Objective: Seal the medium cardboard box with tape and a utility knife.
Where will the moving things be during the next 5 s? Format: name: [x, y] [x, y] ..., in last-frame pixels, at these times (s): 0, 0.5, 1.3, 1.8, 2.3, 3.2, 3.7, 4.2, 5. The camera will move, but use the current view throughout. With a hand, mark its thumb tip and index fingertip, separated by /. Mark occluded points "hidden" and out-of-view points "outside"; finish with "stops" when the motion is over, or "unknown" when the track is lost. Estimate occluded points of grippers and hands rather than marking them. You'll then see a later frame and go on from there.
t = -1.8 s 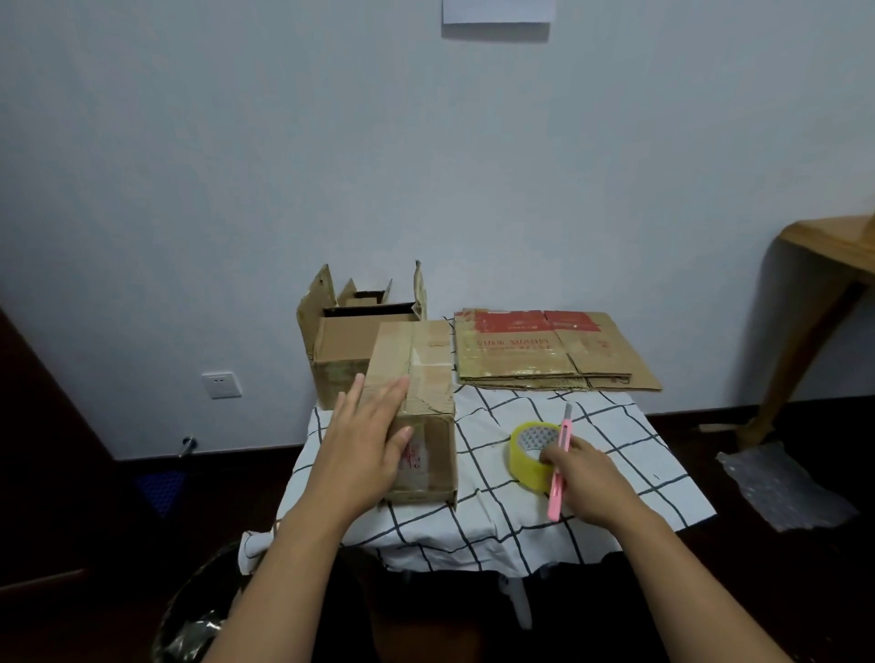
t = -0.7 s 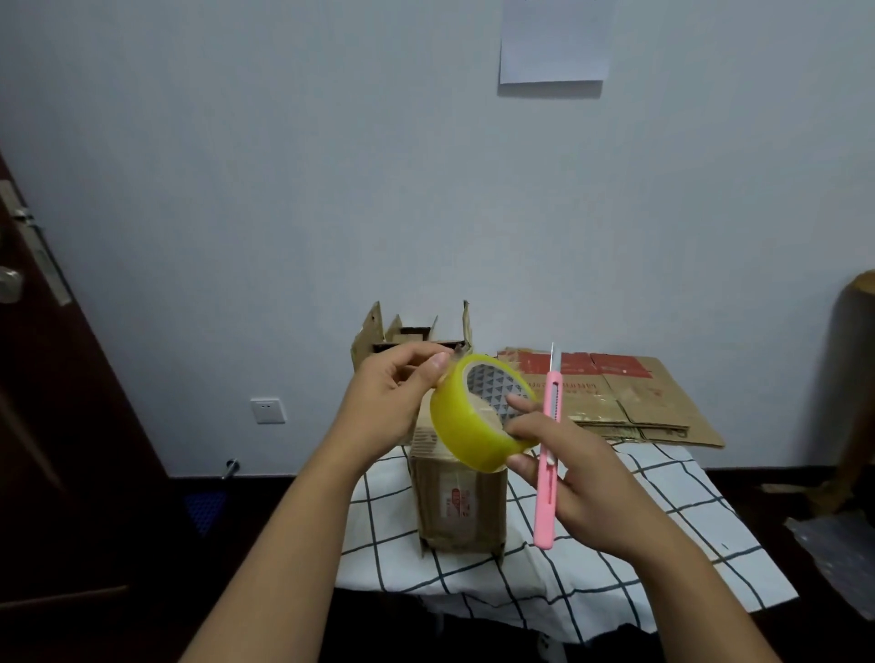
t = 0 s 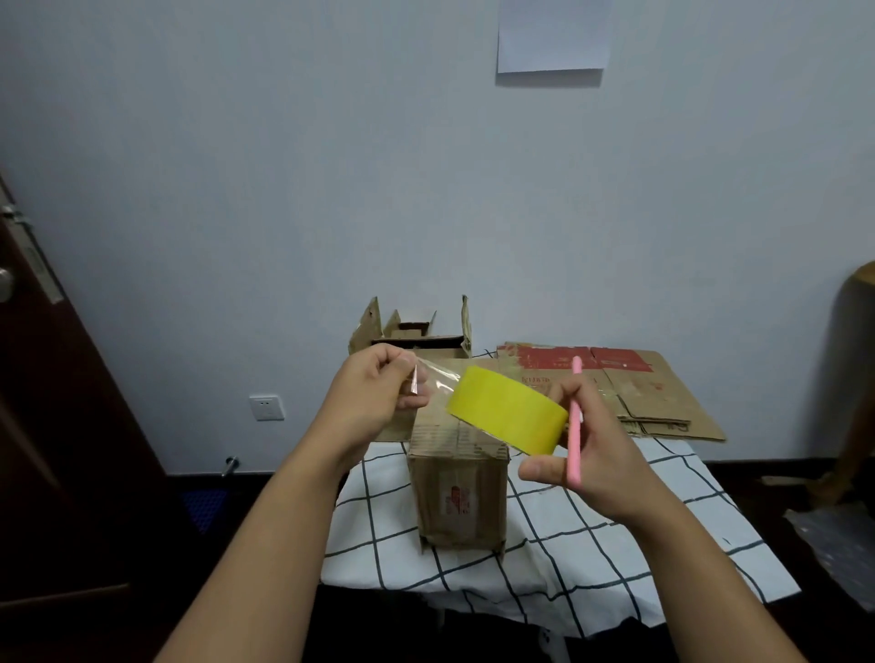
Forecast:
yellow tape roll: [507, 411] [506, 382] [528, 369] [546, 364] [533, 368] [537, 362] [569, 436] [573, 459] [560, 485]
pink utility knife: [576, 421] [567, 410] [610, 385] [604, 377] [608, 357] [605, 343] [598, 383] [603, 409] [592, 441]
left hand: [405, 356]/[418, 375] [407, 320]/[416, 330] [445, 324]/[454, 329] [432, 342]/[444, 351] [426, 362]/[408, 356] [418, 367]/[414, 382] [403, 418]/[403, 424] [407, 435]/[409, 441] [406, 437]/[409, 449]
right hand: [513, 483]/[547, 418] [521, 444]/[522, 398] [533, 388]/[593, 367] [571, 360]/[598, 358] [553, 377]/[590, 343] [564, 372]/[587, 336] [557, 427]/[581, 386] [561, 456]/[584, 415] [552, 476]/[573, 444]

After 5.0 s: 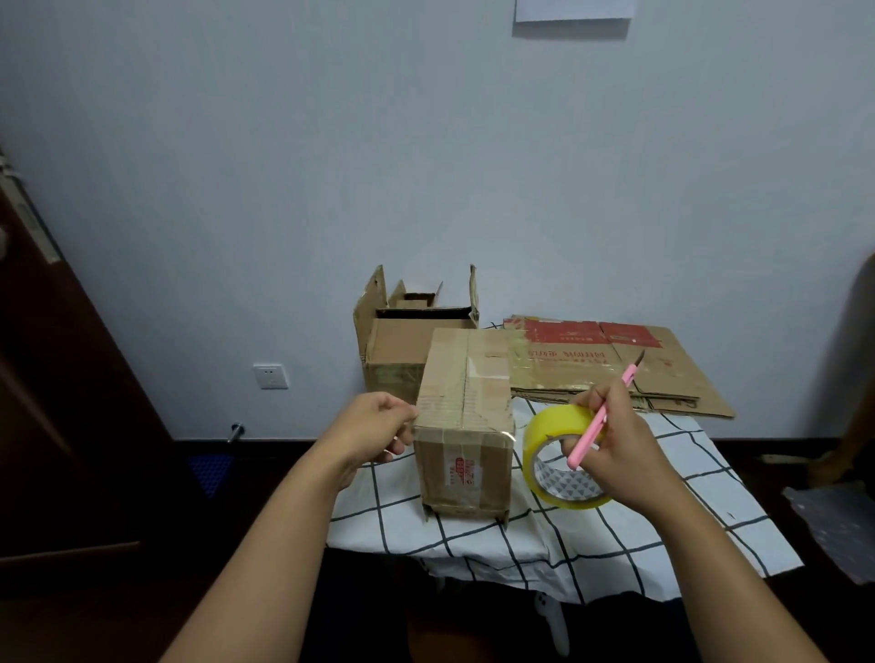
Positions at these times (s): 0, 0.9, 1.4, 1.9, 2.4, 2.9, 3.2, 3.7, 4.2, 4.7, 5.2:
closed brown cardboard box: [465, 422] [462, 406] [462, 398] [458, 406] [478, 410] [474, 413] [471, 422] [475, 424] stops
yellow tape roll: [569, 457] [550, 463] [551, 458] [544, 454] [573, 440] [560, 463] [570, 474] [584, 466] [603, 497] [650, 487] [653, 496]
pink utility knife: [604, 413] [606, 442] [602, 476] [594, 465] [627, 446] [611, 464] [618, 470] [644, 467] [660, 484] [698, 473] [693, 442]
left hand: [413, 406]/[415, 417] [485, 462]/[492, 416] [499, 450]/[502, 414] [495, 453]/[490, 398] [514, 456]/[502, 418] [496, 461]/[500, 429] [482, 505]/[505, 457] [474, 517]/[502, 456] [470, 518]/[511, 453] [470, 513]/[517, 451] [480, 505]/[521, 445]
right hand: [561, 447]/[585, 415] [557, 458]/[592, 439] [548, 470]/[585, 472] [559, 465]/[586, 465] [594, 441]/[626, 443] [576, 469]/[599, 466] [594, 468]/[620, 467] [611, 482]/[630, 463] [624, 496]/[645, 482] [667, 483]/[678, 459] [660, 441]/[670, 428]

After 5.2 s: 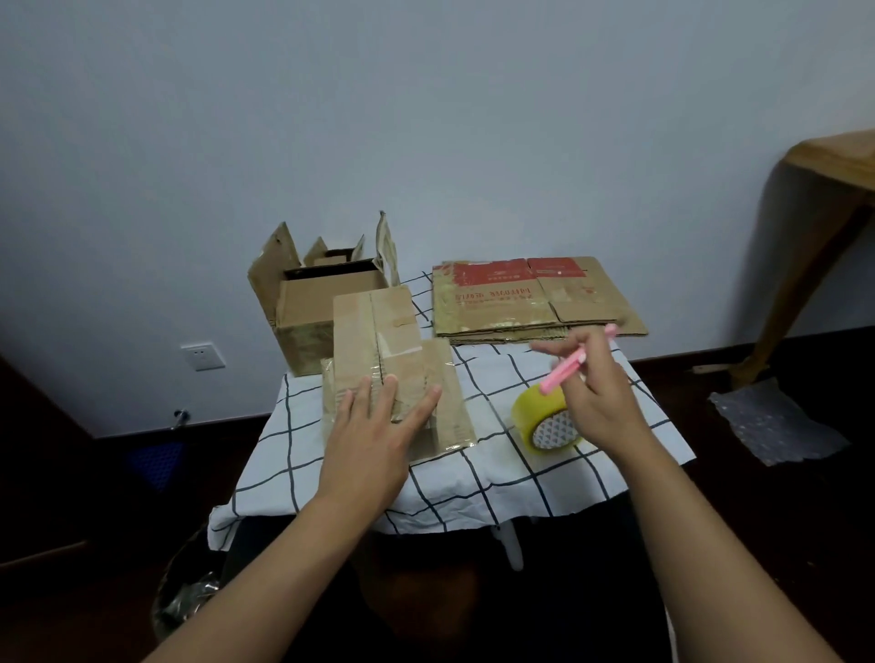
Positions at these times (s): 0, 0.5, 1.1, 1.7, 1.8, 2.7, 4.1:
pink utility knife: [577, 360] [543, 326] [513, 343] [524, 349] [520, 353] [499, 380] [534, 353]
left hand: [394, 451]/[426, 387] [395, 450]/[425, 390] [394, 453]/[425, 391] [395, 452]/[425, 389] [395, 452]/[425, 389] [396, 453]/[426, 390] [403, 478]/[425, 428]
right hand: [551, 364]/[554, 349] [510, 328]/[500, 340] [493, 342]/[488, 356] [500, 360]/[492, 363] [497, 364]/[494, 367] [470, 391]/[468, 383] [496, 362]/[505, 348]

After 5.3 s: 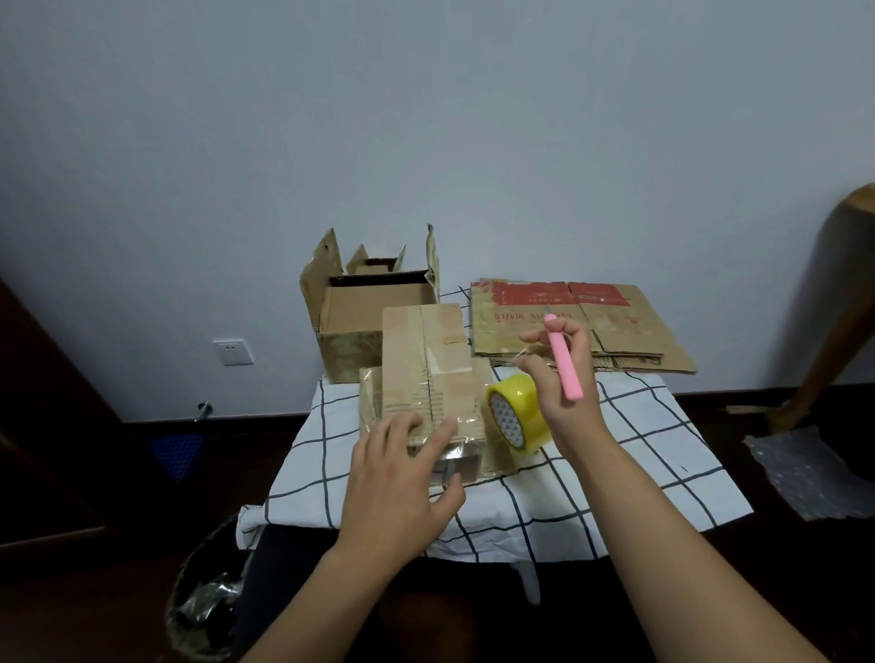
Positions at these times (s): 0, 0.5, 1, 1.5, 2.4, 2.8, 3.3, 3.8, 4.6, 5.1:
yellow tape roll: [518, 411] [547, 416] [546, 420] [546, 423] [527, 421] [527, 420] [525, 422] [526, 418] [522, 423] [528, 418]
pink utility knife: [562, 358] [512, 387] [501, 391] [498, 393] [504, 428] stops
left hand: [453, 476]/[446, 424] [437, 448]/[430, 422] [403, 449]/[382, 415] [415, 445]/[380, 411] [423, 443]/[402, 416] [424, 451]/[402, 426] [419, 446]/[403, 418] [393, 443]/[384, 412] [388, 448]/[379, 453] [399, 444]/[388, 426]
right hand: [522, 362]/[542, 325] [468, 382]/[511, 350] [464, 394]/[504, 359] [464, 392]/[500, 362] [457, 448]/[492, 396] [456, 452]/[490, 402] [456, 450]/[487, 404] [471, 447]/[489, 405] stops

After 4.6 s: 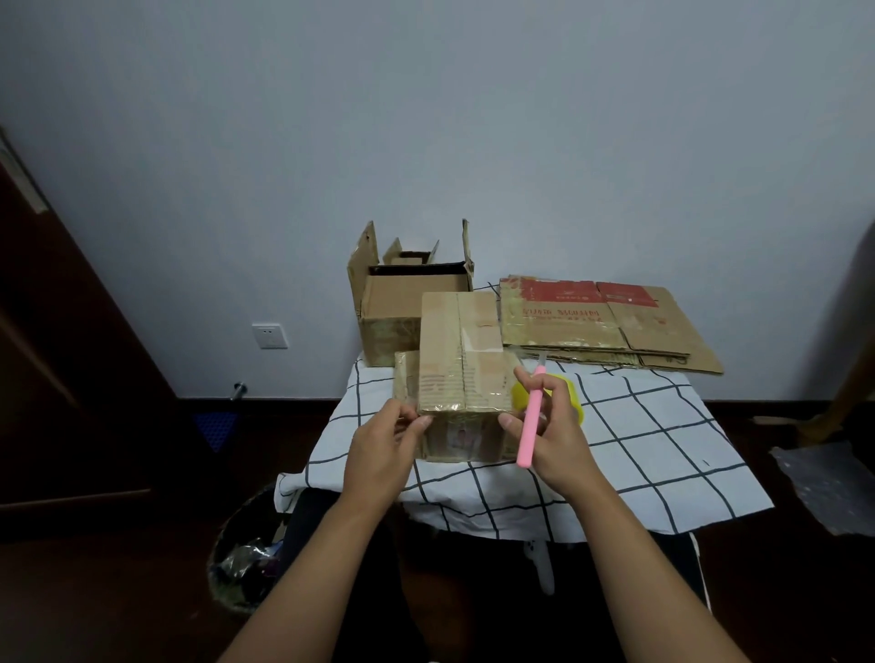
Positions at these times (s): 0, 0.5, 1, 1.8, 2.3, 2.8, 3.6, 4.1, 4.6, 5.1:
closed brown cardboard box: [462, 377] [462, 376] [465, 372] [464, 369] [465, 367] [464, 369] [465, 370] [465, 369] [479, 371] [457, 392]
yellow tape roll: [552, 403] [558, 399] [546, 397] [545, 403] [546, 402] [546, 403] [550, 401] [549, 402] [563, 402] [579, 395]
pink utility knife: [532, 414] [536, 413] [578, 405] [580, 403] [578, 402] [571, 404] [552, 411] [574, 405] [611, 365] [617, 354]
left hand: [425, 421]/[417, 424] [435, 417]/[425, 401] [538, 426]/[479, 400] [508, 424]/[484, 408] [516, 428]/[484, 404] [507, 427]/[482, 403] [499, 427]/[487, 409] [521, 422]/[487, 401] [507, 393]/[450, 314] [413, 399]/[460, 326]
right hand: [502, 422]/[519, 388] [502, 425]/[524, 388] [542, 403]/[566, 380] [544, 402]/[568, 378] [543, 400]/[568, 376] [535, 397]/[564, 375] [518, 408]/[545, 382] [538, 399]/[566, 376] [582, 358]/[606, 338] [590, 346]/[612, 330]

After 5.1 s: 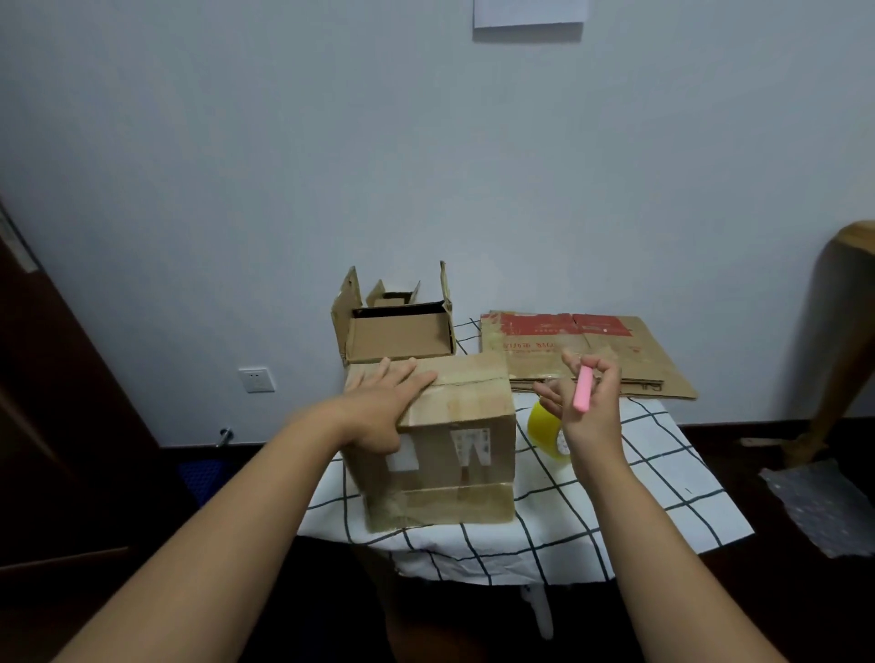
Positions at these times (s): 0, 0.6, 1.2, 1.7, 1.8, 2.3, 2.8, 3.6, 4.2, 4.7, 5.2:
closed brown cardboard box: [435, 431] [463, 427] [464, 424] [452, 427] [442, 429] [454, 432] [463, 434] [449, 382] [424, 423] [446, 425] [439, 422]
yellow tape roll: [551, 428] [547, 440] [543, 444] [549, 446] [543, 446] [545, 437] [542, 441] [547, 428] [543, 407] [550, 416] [524, 447]
pink utility knife: [584, 387] [567, 392] [572, 398] [580, 395] [582, 396] [580, 386] [564, 393] [587, 380] [597, 358] [607, 343] [565, 339]
left hand: [391, 440]/[436, 366] [422, 403]/[458, 364] [468, 452]/[448, 383] [436, 450]/[437, 386] [421, 445]/[428, 384] [441, 452]/[461, 402] [442, 462]/[446, 414] [396, 379]/[395, 339] [394, 435]/[410, 392] [445, 443]/[441, 394] [454, 373]/[450, 356]
right hand: [559, 380]/[578, 364] [531, 386]/[559, 367] [536, 382]/[561, 376] [544, 384]/[568, 375] [545, 385]/[570, 374] [545, 371]/[571, 362] [524, 381]/[554, 368] [559, 362]/[581, 356] [566, 347]/[587, 335] [563, 335]/[584, 311] [513, 344]/[522, 323]

